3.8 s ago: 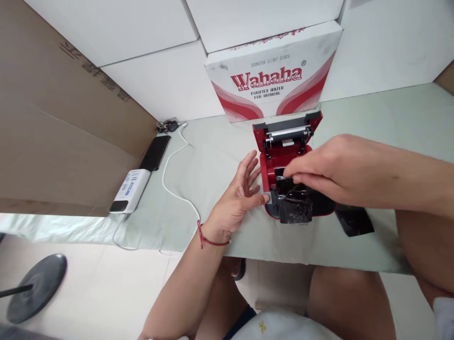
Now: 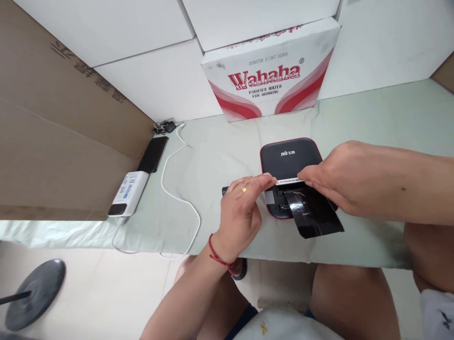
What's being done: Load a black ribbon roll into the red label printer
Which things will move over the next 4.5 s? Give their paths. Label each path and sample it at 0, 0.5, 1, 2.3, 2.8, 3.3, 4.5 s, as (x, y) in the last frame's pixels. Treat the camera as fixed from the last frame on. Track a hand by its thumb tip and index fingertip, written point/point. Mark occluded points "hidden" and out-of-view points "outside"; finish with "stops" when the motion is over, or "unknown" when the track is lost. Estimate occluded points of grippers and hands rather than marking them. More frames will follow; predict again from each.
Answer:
red and black label printer: (292, 175) (293, 176) (293, 171) (290, 165) stops
smaller black ribbon roll: (226, 192) (226, 192) (226, 192) (235, 196) (228, 179) (277, 166) (293, 175)
larger black ribbon roll: (314, 212) (314, 212) (314, 212) (341, 162) (334, 165) stops
left hand: (248, 199)/(278, 179) (272, 193)/(257, 162) (272, 197)/(252, 157) (234, 194)/(238, 185) (230, 176)/(230, 173) (287, 161)/(277, 160) (268, 174)/(290, 164)

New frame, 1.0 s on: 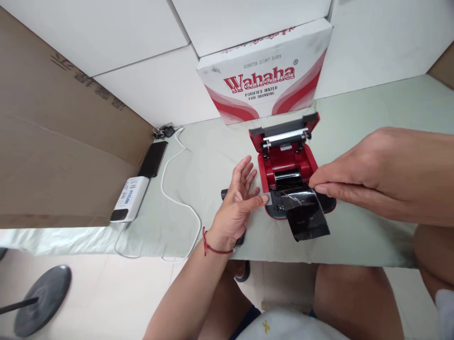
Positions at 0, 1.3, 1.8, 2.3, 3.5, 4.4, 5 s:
smaller black ribbon roll: (225, 195) (234, 197) (224, 182) (271, 168) (288, 176) (284, 179) (285, 184)
larger black ribbon roll: (289, 181) (337, 161) (325, 165) stops
left hand: (270, 198)/(249, 158) (233, 196)/(237, 187) (226, 178)/(227, 175) (282, 162)/(273, 161) (266, 175)/(287, 165) (256, 167)/(270, 167) (292, 238)/(300, 216)
right hand: (314, 182)/(330, 190) (331, 134)/(332, 149) (351, 134)/(353, 135) (303, 203)/(268, 191) (314, 172)/(298, 171) (309, 179)/(285, 178) (306, 201)/(286, 195)

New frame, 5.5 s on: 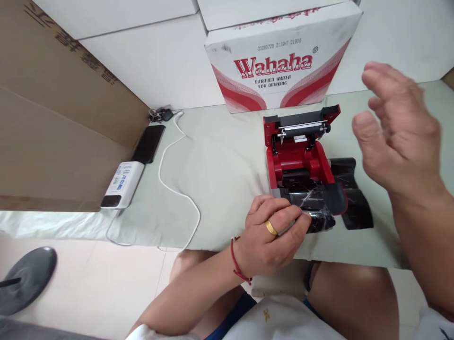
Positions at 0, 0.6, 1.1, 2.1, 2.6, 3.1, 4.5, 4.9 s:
red and black label printer: (301, 165) (303, 171) (306, 175) (306, 174) (305, 166) stops
smaller black ribbon roll: (297, 179) (314, 205) (309, 186) (303, 180) (300, 177) (297, 185) (236, 173) (237, 171)
larger black ribbon roll: (343, 168) (343, 168) (343, 168) (343, 168) (343, 168) (343, 168) (350, 178) (364, 218)
left hand: (302, 227)/(314, 221) (309, 232)/(315, 221) (281, 197)/(290, 176) (281, 196)/(265, 159) (278, 192)/(264, 162) (281, 186)/(296, 183) (221, 206)/(236, 199) (240, 190)/(255, 182)
right hand: (351, 124)/(352, 74) (340, 183)/(320, 174) (340, 182)/(321, 179) unknown

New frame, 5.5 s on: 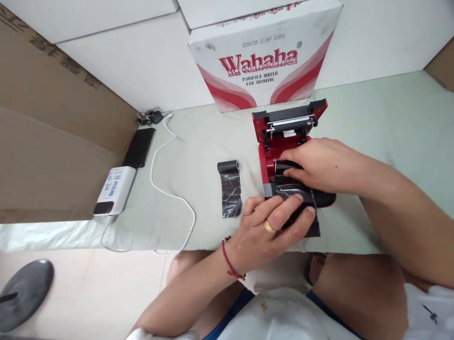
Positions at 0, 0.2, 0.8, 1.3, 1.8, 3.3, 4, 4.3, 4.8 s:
red and black label printer: (291, 153) (291, 153) (291, 153) (291, 153) (289, 166) stops
larger black ribbon roll: (287, 170) (286, 170) (285, 170) (285, 172) (301, 197) (296, 200) stops
left hand: (297, 221)/(314, 215) (292, 221)/(305, 217) (299, 227)/(309, 222) (299, 233)/(311, 224) (311, 259)/(308, 223) (262, 174)/(259, 160) (270, 188)/(262, 156) (272, 192)/(261, 158) (271, 194)/(256, 155)
right hand: (287, 170)/(289, 172) (291, 168)/(287, 170) (280, 164)/(273, 168) (318, 104)/(318, 75) (328, 186)/(311, 168) (325, 223)/(302, 195) (321, 215)/(303, 204) (327, 214)/(306, 205) (342, 200)/(327, 213)

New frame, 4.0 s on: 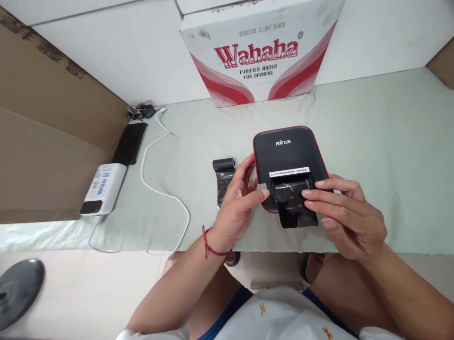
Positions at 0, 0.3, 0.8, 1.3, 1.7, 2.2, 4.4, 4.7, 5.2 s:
red and black label printer: (289, 166) (288, 165) (289, 166) (287, 156) stops
smaller black ribbon roll: (224, 167) (224, 167) (224, 167) (224, 167) (226, 170) (232, 169) (271, 185) (281, 182) (284, 159)
larger black ribbon roll: (295, 201) (295, 201) (295, 201) (290, 167) (287, 169) (287, 167) (343, 173) (332, 215) (332, 215)
left hand: (268, 188)/(259, 154) (270, 192)/(258, 156) (268, 194)/(253, 153) (260, 183)/(253, 164) (224, 165)/(224, 156) (225, 175)/(231, 164) (266, 200)/(253, 177) (288, 200)/(263, 181) (275, 228)/(300, 215)
right hand: (320, 216)/(301, 205) (326, 215)/(305, 206) (343, 202)/(327, 216) (299, 165)/(290, 162) (300, 164)/(292, 167) (301, 165)/(291, 164) (350, 162)/(341, 154) (291, 190)/(275, 166) (290, 162)/(282, 159)

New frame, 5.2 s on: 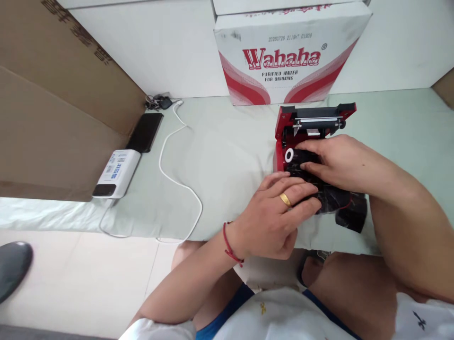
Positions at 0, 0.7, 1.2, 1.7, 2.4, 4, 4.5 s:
red and black label printer: (311, 146) (311, 146) (311, 146) (311, 165) (307, 166) (313, 160) (316, 155)
smaller black ribbon roll: (302, 159) (302, 164) (302, 170) (336, 204) (322, 191) (322, 191) (313, 174)
larger black ribbon roll: (353, 210) (353, 210) (353, 210) (353, 210) (353, 210) (353, 210) (365, 173)
left hand: (294, 220)/(320, 209) (316, 207)/(323, 205) (322, 209)/(330, 208) (329, 229)/(338, 223) (291, 167)/(295, 167) (299, 188)/(303, 151) (310, 187)/(317, 187)
right hand: (306, 162)/(297, 159) (307, 165)/(308, 168) (379, 95)/(364, 81) (350, 178)/(332, 159) (342, 180)/(320, 177) (367, 154)/(357, 152) (354, 175)/(347, 168)

